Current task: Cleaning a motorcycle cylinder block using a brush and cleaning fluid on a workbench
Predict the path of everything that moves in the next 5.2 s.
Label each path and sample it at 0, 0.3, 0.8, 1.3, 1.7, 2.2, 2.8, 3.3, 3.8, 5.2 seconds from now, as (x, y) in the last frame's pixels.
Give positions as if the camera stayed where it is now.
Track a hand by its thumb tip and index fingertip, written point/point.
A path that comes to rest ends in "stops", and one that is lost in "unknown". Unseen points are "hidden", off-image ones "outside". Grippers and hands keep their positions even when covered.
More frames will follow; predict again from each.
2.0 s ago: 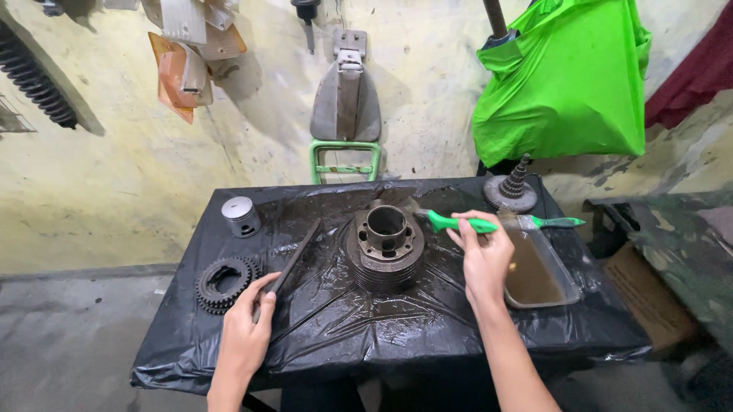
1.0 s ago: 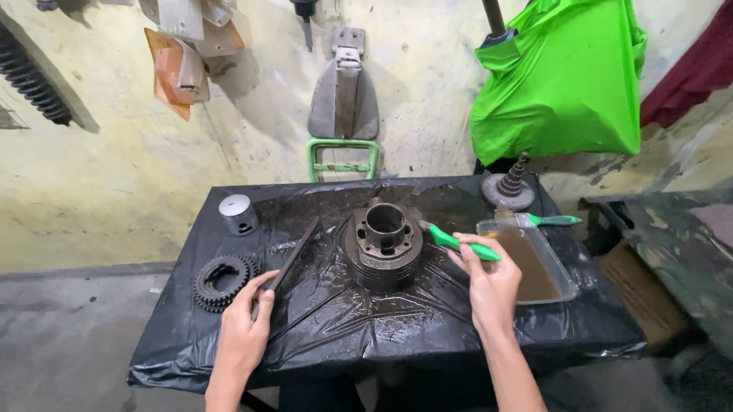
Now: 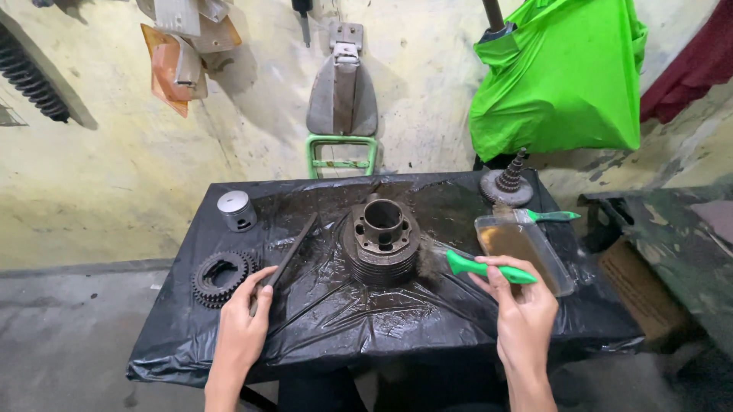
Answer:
green-handled paintbrush: (468, 265) (463, 234) (441, 240) (356, 291) (424, 277) (416, 279) (337, 264) (324, 250) (330, 234) (414, 283)
right hand: (490, 268)/(490, 267) (480, 238)/(480, 234) (456, 258)/(446, 260) (361, 323)/(346, 324) (446, 305)/(421, 305) (425, 313)/(405, 312) (343, 297)/(319, 288) (313, 277)/(297, 264) (329, 271)/(309, 254) (442, 317)/(414, 317)

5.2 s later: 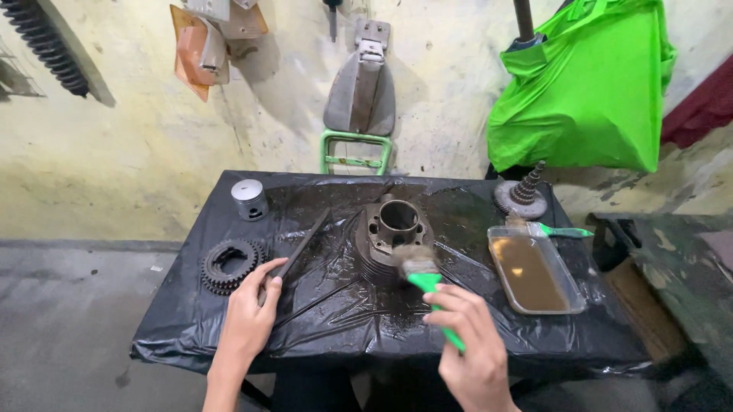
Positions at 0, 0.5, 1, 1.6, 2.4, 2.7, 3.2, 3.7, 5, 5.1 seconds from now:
green-handled paintbrush: (428, 287) (453, 281) (428, 203) (451, 210) (382, 186) (438, 181) (385, 299) (455, 291) (456, 250) (454, 260)
right hand: (455, 324)/(427, 322) (478, 312)/(464, 329) (437, 211)/(442, 219) (467, 210)/(470, 214) (399, 169)/(397, 158) (448, 167)/(451, 158) (389, 321)/(385, 316) (479, 300)/(488, 303) (475, 271)/(455, 279) (470, 285)/(452, 296)

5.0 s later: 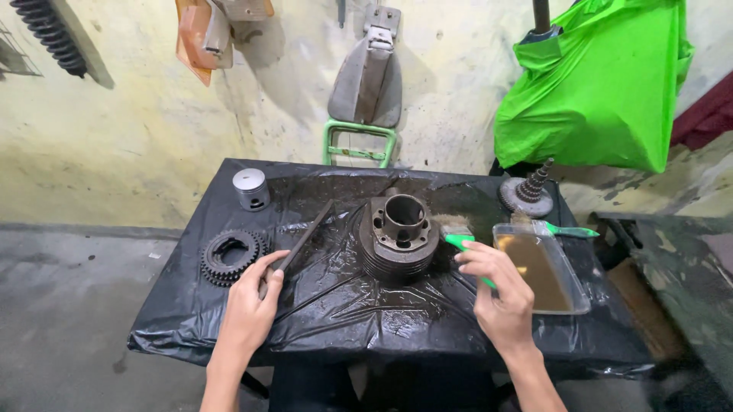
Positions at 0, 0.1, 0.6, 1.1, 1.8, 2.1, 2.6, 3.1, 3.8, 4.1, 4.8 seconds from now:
green-handled paintbrush: (463, 245) (462, 256) (450, 219) (465, 296) (441, 205) (468, 244) (413, 304) (379, 308) (340, 237) (344, 257) (335, 250)
long flat metal file: (300, 244) (300, 244) (300, 245) (300, 242) (301, 242) (299, 245) (299, 241) (292, 231) stops
left hand: (278, 271)/(289, 254) (278, 271)/(288, 253) (278, 272)/(289, 253) (279, 271)/(289, 252) (278, 270)/(288, 252) (278, 271)/(288, 253) (275, 268)/(288, 252) (261, 262)/(278, 247) stops
right hand: (482, 267)/(461, 275) (477, 282)/(458, 292) (469, 232)/(462, 239) (490, 310)/(499, 310) (461, 205)/(474, 201) (494, 245)/(506, 245) (423, 340)/(397, 345) (366, 354)/(367, 361) (319, 265)/(316, 270) (326, 283)/(315, 292) (299, 271)/(300, 280)

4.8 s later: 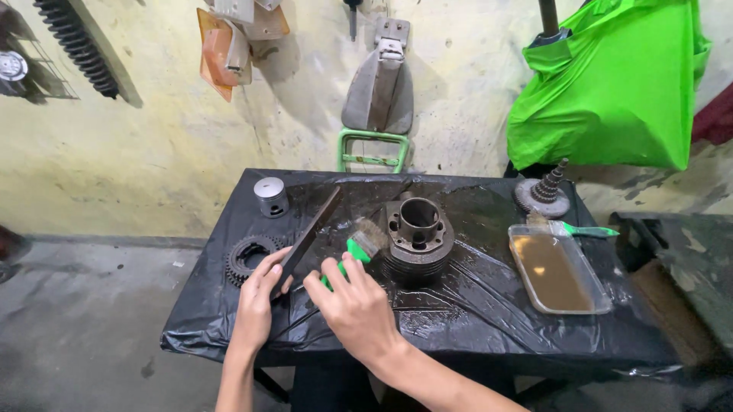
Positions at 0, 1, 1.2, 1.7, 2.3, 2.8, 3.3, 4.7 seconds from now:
green-handled paintbrush: (353, 254) (354, 240) (361, 217) (393, 298) (382, 284) (466, 288) (453, 287) (414, 271)
right hand: (319, 274)/(319, 283) (333, 254)/(324, 261) (336, 222)/(332, 237) (376, 326)/(369, 335) (375, 313)/(370, 320) (481, 317)/(470, 339) (464, 321)/(459, 346) (409, 304)/(397, 325)

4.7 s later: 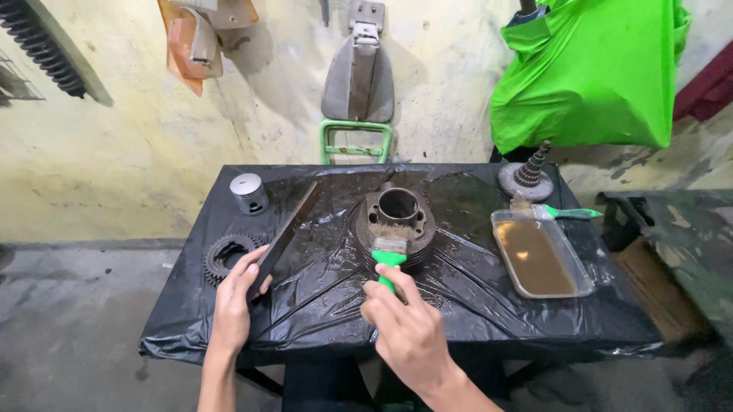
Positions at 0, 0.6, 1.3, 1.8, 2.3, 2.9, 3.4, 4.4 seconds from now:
green-handled paintbrush: (388, 263) (352, 227) (410, 266) (429, 264) (447, 211) (482, 244) (473, 199) (449, 187)
right hand: (383, 297)/(373, 319) (337, 253)/(328, 265) (416, 298)/(409, 322) (440, 293)/(440, 321) (469, 213)/(481, 229) (520, 239)/(535, 254) (500, 191)/(513, 195) (475, 180)/(488, 184)

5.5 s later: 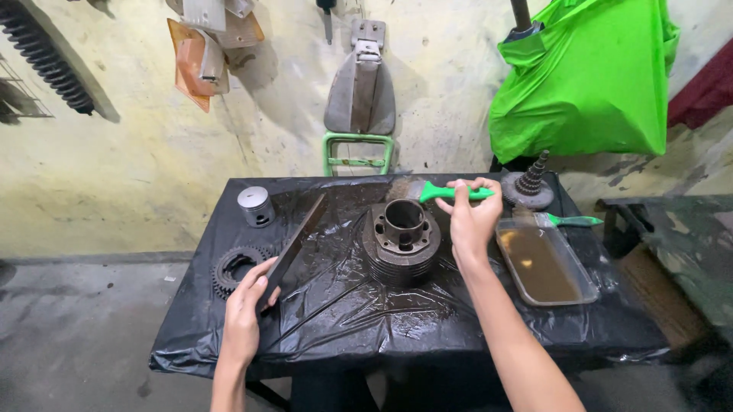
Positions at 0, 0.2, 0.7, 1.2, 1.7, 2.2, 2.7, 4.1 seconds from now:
green-handled paintbrush: (438, 192) (464, 211) (447, 285) (364, 258) (351, 248) (356, 263) (458, 296) (421, 275)
right hand: (461, 183)/(473, 186) (492, 209)/(504, 213) (471, 304)/(478, 323) (359, 288)/(362, 302) (333, 273)/(328, 277) (335, 291)/(335, 299) (472, 321)/(470, 340) (438, 278)/(463, 284)

